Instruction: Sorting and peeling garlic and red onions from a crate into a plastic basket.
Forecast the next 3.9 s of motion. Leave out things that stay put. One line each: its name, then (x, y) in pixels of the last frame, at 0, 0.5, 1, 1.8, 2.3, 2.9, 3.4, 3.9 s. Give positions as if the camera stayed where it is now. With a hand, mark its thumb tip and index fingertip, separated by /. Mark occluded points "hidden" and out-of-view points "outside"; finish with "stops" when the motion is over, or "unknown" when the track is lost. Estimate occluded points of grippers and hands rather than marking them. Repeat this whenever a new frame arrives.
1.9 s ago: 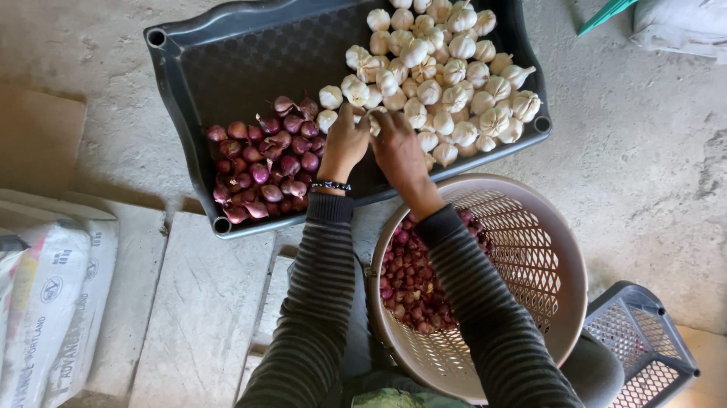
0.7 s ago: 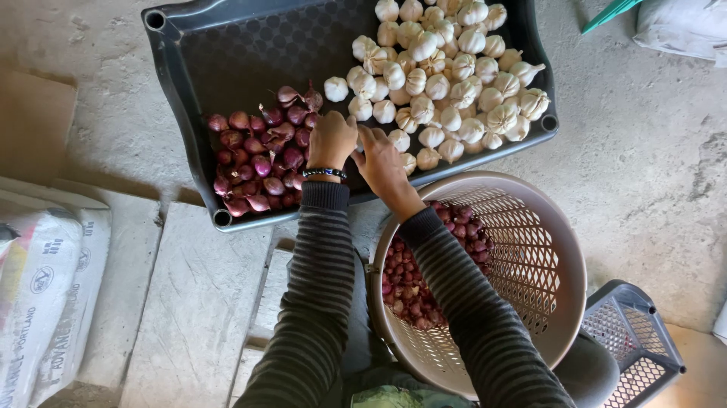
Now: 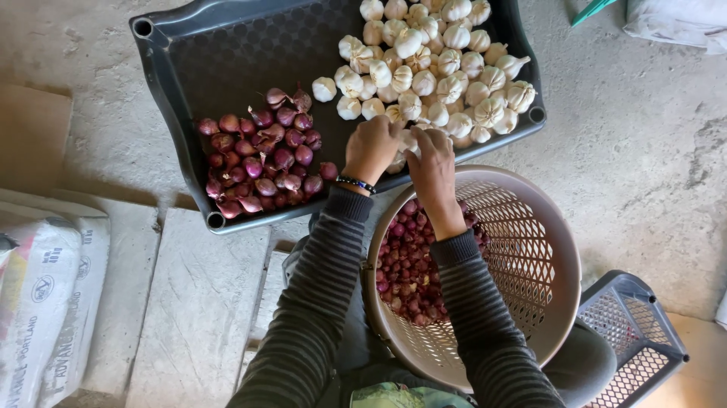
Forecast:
white garlic bulb: (406, 139) (416, 128) stops
ridged cream garlic bulb: hidden hidden hidden hidden hidden hidden (448, 249) (449, 232)
left hand: (403, 120)/(391, 136) (478, 211)/(472, 209) (428, 262)/(424, 263) (432, 270)/(428, 273) (422, 268)/(418, 271) (418, 269)/(414, 266) (452, 244)/(444, 239) (449, 232)/(442, 222)
right hand: (410, 153)/(415, 127) (495, 259)/(496, 253) (457, 286)/(456, 279) (449, 263)/(445, 253) (447, 259)/(445, 258) (434, 270)/(435, 266) (460, 254)/(455, 250) (459, 243)/(457, 227)

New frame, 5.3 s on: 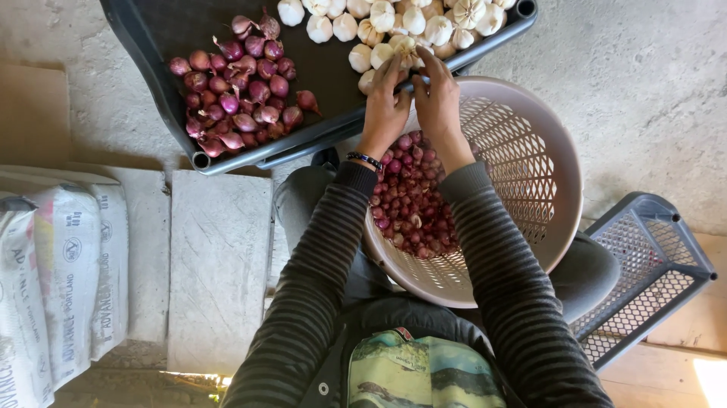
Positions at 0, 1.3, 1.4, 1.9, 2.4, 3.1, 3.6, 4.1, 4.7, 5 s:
ridged cream garlic bulb: (404, 51) hidden hidden hidden hidden (430, 39) stops
white garlic bulb: hidden hidden hidden hidden (442, 180) (472, 65) hidden hidden hidden hidden
left hand: (405, 89)/(399, 50) (421, 217)/(417, 214) (421, 214)/(417, 212) (417, 213)/(409, 211) (440, 166)/(423, 171) (466, 79)/(462, 60) outside/(443, 3) (474, 53)/(467, 53) (423, 188)/(426, 182) (419, 189)/(421, 176)
right hand: (420, 76)/(420, 46) (428, 225)/(425, 220) (428, 223)/(428, 223) (430, 222)/(432, 210) (451, 179)/(450, 173) (469, 80)/(484, 61) (467, 13)/(474, 6) (492, 60)/(496, 55) (443, 196)/(438, 189) (438, 197)/(435, 184)

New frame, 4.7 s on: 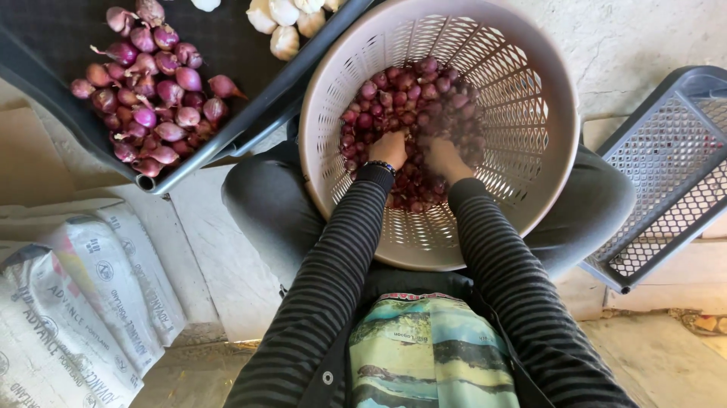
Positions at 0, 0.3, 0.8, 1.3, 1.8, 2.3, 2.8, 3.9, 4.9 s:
white garlic bulb: hidden hidden (403, 142) (404, 147) (406, 162) (415, 127) (413, 106) (381, 31) hidden
left hand: (401, 145)/(405, 136) (397, 147)/(399, 130) (398, 147)/(397, 143) (392, 150)/(389, 149) (393, 139)/(393, 139) (411, 126)/(412, 116) (411, 108)/(410, 95) (383, 42)/(374, 22) outside
right hand: (426, 149)/(420, 141) (423, 149)/(418, 134) (421, 149)/(412, 142) (405, 152)/(409, 146) (410, 165)/(414, 159) (429, 123)/(419, 116) (430, 105)/(422, 96) (388, 51)/(400, 20) outside

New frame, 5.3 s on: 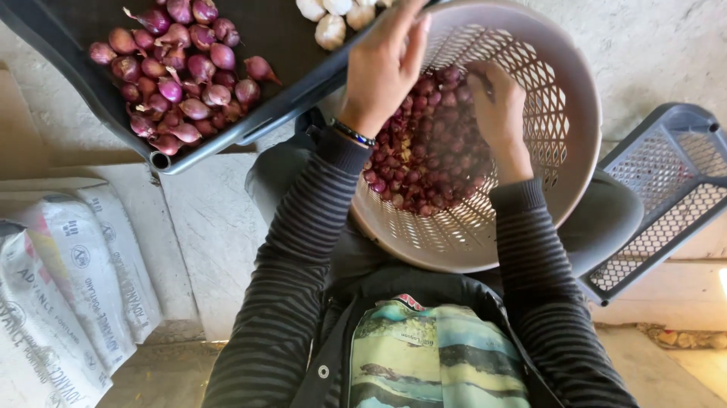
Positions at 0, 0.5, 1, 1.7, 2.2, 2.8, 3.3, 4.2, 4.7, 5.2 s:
ridged cream garlic bulb: hidden hidden hidden hidden hidden (442, 118) (464, 88) outside outside outside
left hand: (420, 16)/outside (417, 133)/(417, 133) (405, 164)/(403, 162) (405, 166)/(396, 162) (397, 171)/(393, 173) (442, 117)/(442, 105) (464, 90)/(464, 72) (434, 20)/outside (437, 35)/outside (415, 129)/(414, 131)
right hand: (476, 74)/(474, 62) (427, 154)/(423, 145) (414, 162)/(410, 148) (412, 168)/(412, 156) (413, 172)/(415, 167) (454, 121)/(452, 107) (469, 102)/(476, 84) outside (435, 3)/outside (424, 137)/(423, 133)

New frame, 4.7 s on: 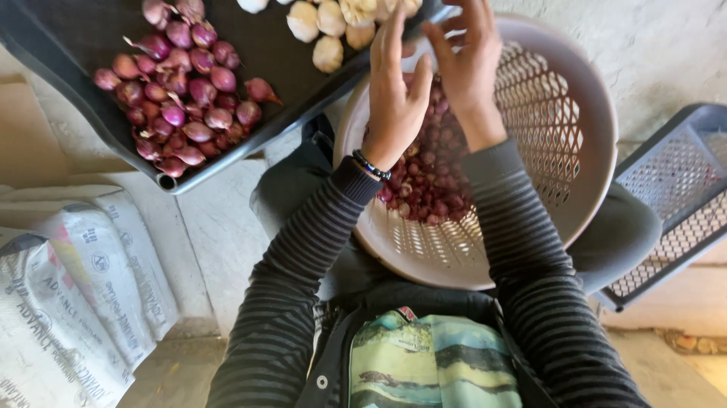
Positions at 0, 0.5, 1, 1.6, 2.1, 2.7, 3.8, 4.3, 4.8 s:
cream garlic bulb: hidden hidden hidden hidden (410, 174) (445, 118) hidden hidden hidden
left hand: (427, 57)/(398, 10) (416, 138)/(415, 140) (390, 154)/(387, 157) (395, 161)/(393, 152) (396, 173)/(390, 175) (437, 124)/(438, 109) outside outside outside
right hand: (426, 24)/outside (426, 145)/(424, 141) (407, 154)/(411, 155) (409, 159)/(410, 148) (407, 179)/(410, 167) (447, 128)/(444, 110) unknown

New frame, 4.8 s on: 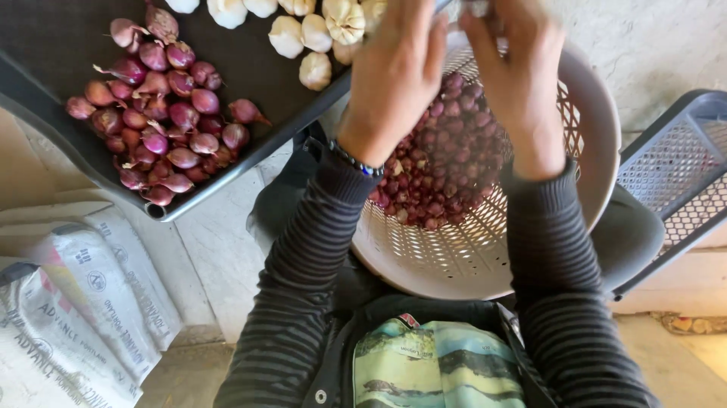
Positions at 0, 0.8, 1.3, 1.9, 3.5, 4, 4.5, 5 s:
white garlic bulb: hidden hidden hidden (437, 136) outside hidden hidden hidden
left hand: (440, 19)/(433, 5) (406, 177)/(404, 179) (404, 169)/(402, 170) (437, 141)/(422, 121) (451, 27)/outside unknown
right hand: (473, 42)/(471, 33) (402, 179)/(403, 157) (406, 180)/(409, 166) (441, 150)/(449, 133) (462, 22)/outside unknown

